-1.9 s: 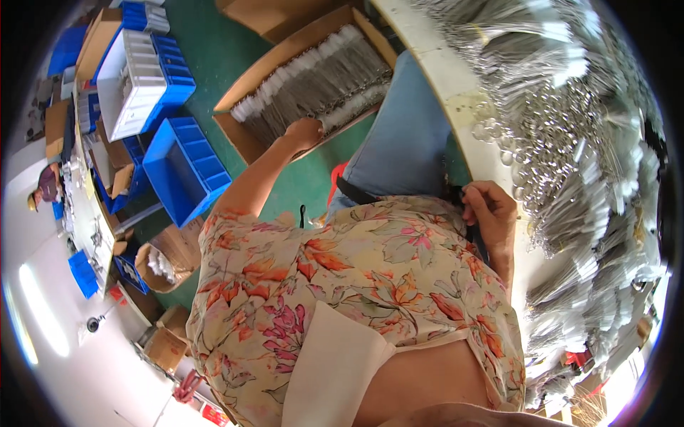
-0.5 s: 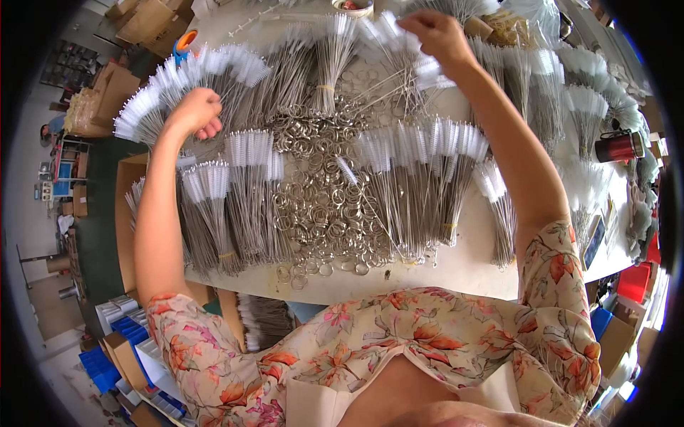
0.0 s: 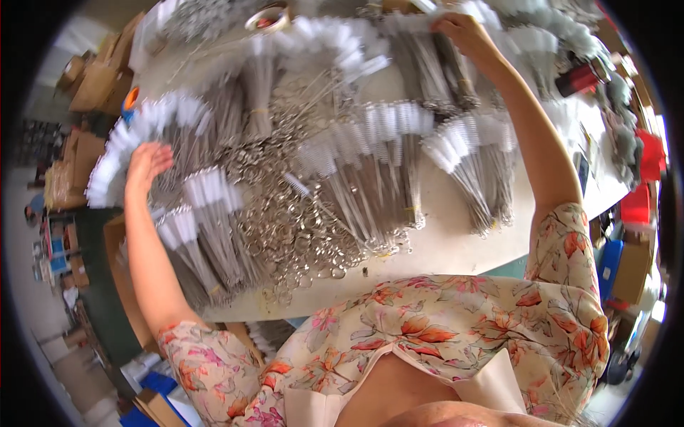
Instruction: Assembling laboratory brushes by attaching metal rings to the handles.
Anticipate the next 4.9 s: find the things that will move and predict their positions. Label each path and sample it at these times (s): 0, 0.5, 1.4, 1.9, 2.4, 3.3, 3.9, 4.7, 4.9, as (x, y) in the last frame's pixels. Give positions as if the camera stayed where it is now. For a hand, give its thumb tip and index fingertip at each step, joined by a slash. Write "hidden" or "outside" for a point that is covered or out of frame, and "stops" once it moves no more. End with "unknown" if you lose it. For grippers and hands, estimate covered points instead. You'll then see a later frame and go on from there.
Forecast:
bunch of white-bristled wire brushes: (438, 21) (438, 41) (442, 39) (476, 31) (503, 28) (382, 264) (366, 304) (364, 250) (340, 277)
metal split ring: hidden hidden hidden hidden hidden hidden hidden (308, 231) (322, 259)
left hand: (159, 143)/(163, 143) (139, 143)/(142, 148) (179, 126)/(182, 122) (196, 97)/(195, 98) (190, 162)/(207, 161) (384, 250)/(390, 240) (369, 317)/(361, 302) (305, 230)/(304, 223) (313, 256)/(313, 248)
right hand: (440, 26)/(435, 32) (436, 42)/(440, 39) (437, 37)/(443, 44) (525, 23)/(520, 25) (499, 24)/(505, 25) (388, 184)/(368, 190) (367, 302)/(367, 303) (366, 255)/(363, 249) (334, 281)/(328, 277)

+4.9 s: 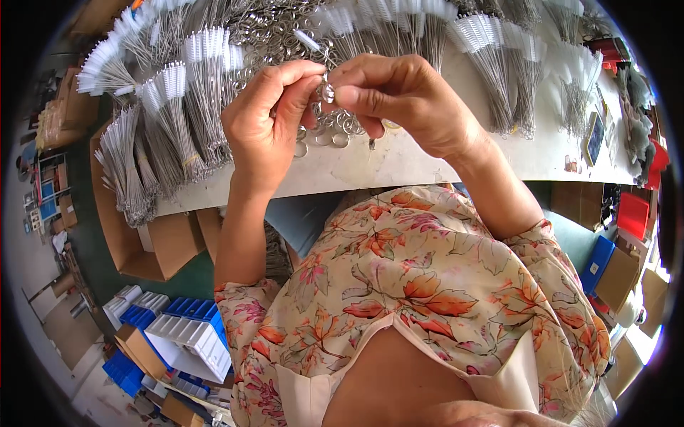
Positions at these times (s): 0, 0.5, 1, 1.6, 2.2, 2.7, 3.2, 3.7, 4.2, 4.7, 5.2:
bunch of white-bristled wire brushes: (347, 98) (430, 88) (332, 120) (320, 119) (335, 131) (340, 136) (347, 134) (399, 144) (413, 147) stops
metal split ring: (325, 83) (314, 121) (287, 119) (290, 120) (294, 129) (306, 134) (313, 133) (336, 145) (343, 148) (351, 152) (359, 156)
few long white-bristled wire brushes: hidden hidden hidden hidden hidden hidden hidden hidden hidden (102, 127) (177, 97)
few small white-bristled wire brushes: hidden hidden hidden hidden hidden hidden hidden hidden hidden (375, 5) (515, 56)
left hand: (314, 77)/(316, 66) (295, 115)/(313, 93) (287, 132)/(259, 85) (292, 130)/(271, 92) (288, 138)/(282, 106) (299, 143)/(299, 105) (304, 142)/(305, 112) (308, 140)/(311, 116) (157, 151)/(155, 159) (109, 130)/(111, 124) (189, 94)/(182, 99)
right hand: (339, 95)/(330, 104) (353, 134)/(342, 121) (319, 127)/(318, 127) (314, 109)/(310, 112) (322, 130)/(318, 116) (325, 122)/(319, 118) (333, 123)/(328, 117) (369, 153)/(350, 149) (349, 85)/(347, 79) (378, 7)/(374, 13) (516, 69)/(514, 65)

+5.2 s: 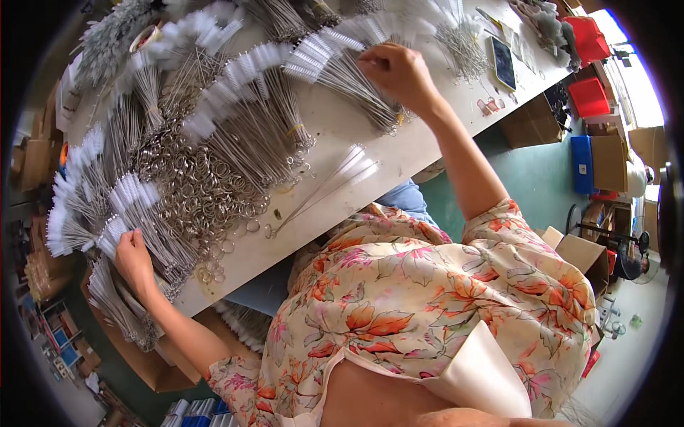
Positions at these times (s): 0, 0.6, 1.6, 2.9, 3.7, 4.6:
few long white-bristled wire brushes: (128, 237) (108, 238) (374, 54) (291, 28) (160, 209) (148, 212)
few small white-bristled wire brushes: (358, 51) (423, 8) (409, 97) (468, 48) (463, 10) (452, 23)
left hand: (136, 231)/(133, 237) (106, 236)/(102, 225) (381, 69)/(385, 71) (293, 49)/(325, 50) (167, 216)/(190, 193) (170, 230)/(189, 210)
right hand: (365, 64)/(364, 60) (413, 10)/(420, 14) (412, 106)/(407, 99) (463, 56)/(467, 55) (458, 10)/(462, 10) (451, 33)/(454, 29)

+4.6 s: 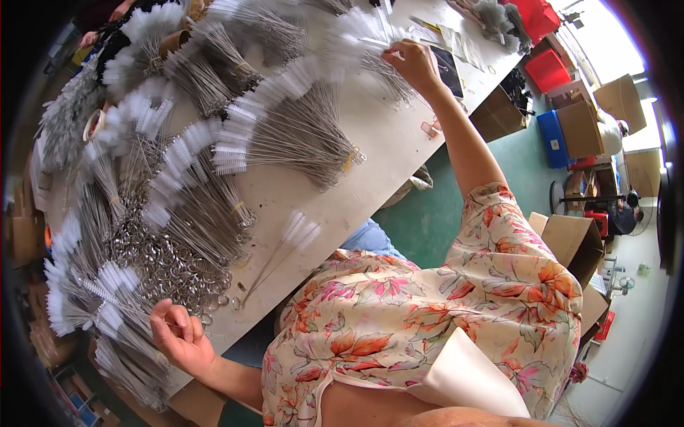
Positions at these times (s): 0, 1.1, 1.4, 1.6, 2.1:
few long white-bristled wire brushes: (130, 307) (147, 308) (160, 304) (139, 285) (172, 317)
few small white-bristled wire brushes: (385, 45) (331, 68) (336, 62) (293, 24) (158, 240)
left hand: (153, 320)/(164, 300) (164, 322)/(177, 302) (171, 315)/(180, 295) (166, 291)/(168, 268) (158, 281)/(147, 282)
right hand: (385, 57)/(388, 51) (331, 80)/(338, 79) (329, 59)/(331, 55) (290, 15)/(277, 31) (166, 237)/(159, 224)

